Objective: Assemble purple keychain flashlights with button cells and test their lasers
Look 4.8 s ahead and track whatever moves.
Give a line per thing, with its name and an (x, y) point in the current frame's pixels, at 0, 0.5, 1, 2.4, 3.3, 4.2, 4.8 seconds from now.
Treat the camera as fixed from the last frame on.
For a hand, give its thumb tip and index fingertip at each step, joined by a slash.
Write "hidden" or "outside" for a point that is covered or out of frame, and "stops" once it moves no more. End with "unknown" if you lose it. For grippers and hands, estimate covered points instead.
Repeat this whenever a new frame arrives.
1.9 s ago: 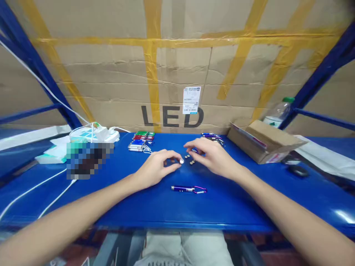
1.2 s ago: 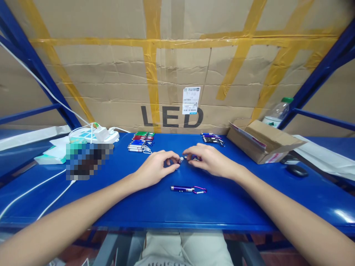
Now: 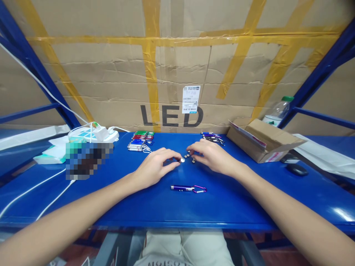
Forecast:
purple tail cap with carabiner: hidden hidden hidden (193, 157) (190, 160) (190, 161) (185, 158)
silver button cell: (193, 161) (191, 160) (182, 158) hidden hidden hidden hidden
right hand: (193, 155)/(186, 153) (193, 162)/(187, 161) (185, 160)/(179, 155) (198, 159)/(194, 162) (186, 154)/(186, 156) (187, 156)/(186, 158) (187, 159)/(185, 161)

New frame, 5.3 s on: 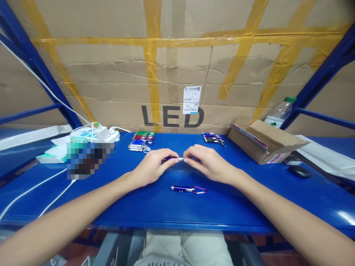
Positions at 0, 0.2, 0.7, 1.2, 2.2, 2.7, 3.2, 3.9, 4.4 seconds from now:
right hand: (186, 160)/(185, 161) (184, 159)/(185, 163) (182, 164)/(185, 166) (181, 157)/(186, 159) (182, 159)/(186, 163) (196, 165)/(196, 168) (189, 158)/(192, 162) (187, 159)/(178, 158) (187, 159)/(182, 164)

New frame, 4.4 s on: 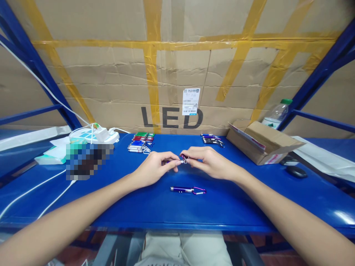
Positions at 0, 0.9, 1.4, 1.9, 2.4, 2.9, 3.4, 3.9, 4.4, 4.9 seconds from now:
purple keychain flashlight: (177, 161) (178, 159) (179, 155) (177, 154) (178, 162) (180, 176) (184, 182) stops
purple tail cap with carabiner: (185, 158) (184, 154) (184, 153) (184, 152) (186, 162) (191, 178) (195, 183) (198, 185) stops
left hand: (181, 162)/(181, 164) (180, 155)/(181, 164) (179, 154)/(179, 158) (178, 154)/(177, 158) (181, 163)/(180, 164) (182, 177)/(184, 176) (183, 181)/(184, 181) (185, 193)/(186, 184) (179, 165)/(180, 163) (172, 163)/(172, 161)
right hand: (186, 160)/(181, 164) (185, 158)/(180, 161) (186, 157)/(181, 159) (187, 153)/(182, 154) (188, 161)/(190, 164) (191, 183)/(197, 181) (195, 189)/(199, 183) (191, 157)/(192, 161) (191, 159)/(183, 159) (192, 163)/(187, 163)

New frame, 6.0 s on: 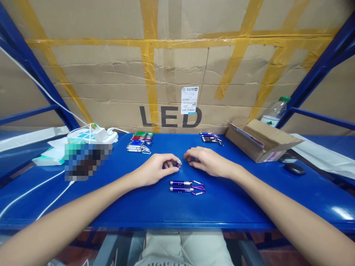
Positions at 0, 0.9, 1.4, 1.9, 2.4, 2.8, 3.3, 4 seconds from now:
purple keychain flashlight: (175, 164) (176, 163) (177, 162) (176, 160) (175, 160) (174, 164) (168, 154) (167, 150)
left hand: (179, 168)/(181, 165) (178, 167)/(180, 162) (179, 166)/(181, 162) (179, 164)/(182, 161) (177, 162)/(185, 159) (173, 163)/(179, 162) (167, 154)/(172, 152) (169, 153)/(170, 149)
right hand: (191, 162)/(186, 162) (185, 159)/(178, 152) (184, 159)/(177, 152) (186, 154)/(180, 149) (191, 156)/(184, 158) (190, 158)/(186, 159) (185, 164)/(179, 164) (183, 168)/(177, 171)

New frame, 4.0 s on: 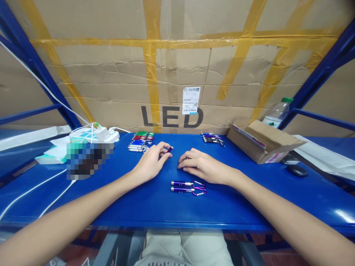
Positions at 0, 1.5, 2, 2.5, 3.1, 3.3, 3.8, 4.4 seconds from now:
purple keychain flashlight: (168, 150) (174, 159) (178, 162) (178, 162) (179, 162) (178, 163) (175, 157) (175, 155)
left hand: (170, 153)/(171, 149) (178, 163)/(178, 159) (178, 165)/(180, 163) (179, 165)/(181, 163) (180, 166)/(181, 164) (179, 166)/(181, 164) (178, 161)/(181, 158) (178, 159)/(179, 155)
right hand: (184, 169)/(178, 171) (187, 168)/(182, 169) (186, 158)/(182, 154) (184, 159)/(179, 154) (184, 160)/(179, 156) (184, 161)/(178, 157) (186, 158)/(179, 145) (191, 160)/(182, 151)

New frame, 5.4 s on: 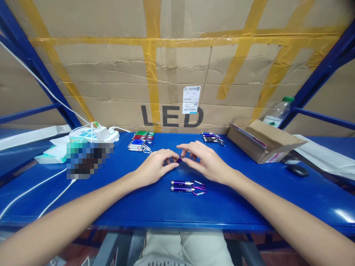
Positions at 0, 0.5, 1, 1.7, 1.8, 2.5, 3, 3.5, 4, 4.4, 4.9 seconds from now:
purple tail cap with carabiner: hidden hidden hidden hidden hidden hidden (194, 150) (193, 150) (188, 151) (186, 153) (185, 156)
right hand: (184, 158)/(176, 149) (188, 154)/(182, 147) (192, 156)/(186, 157) (188, 155)/(181, 152) (188, 154)/(181, 150) (184, 159)/(178, 154) (197, 149)/(191, 147) (198, 154)/(195, 156) (188, 151)/(187, 154) (186, 153)/(186, 156) (186, 155)/(186, 157)

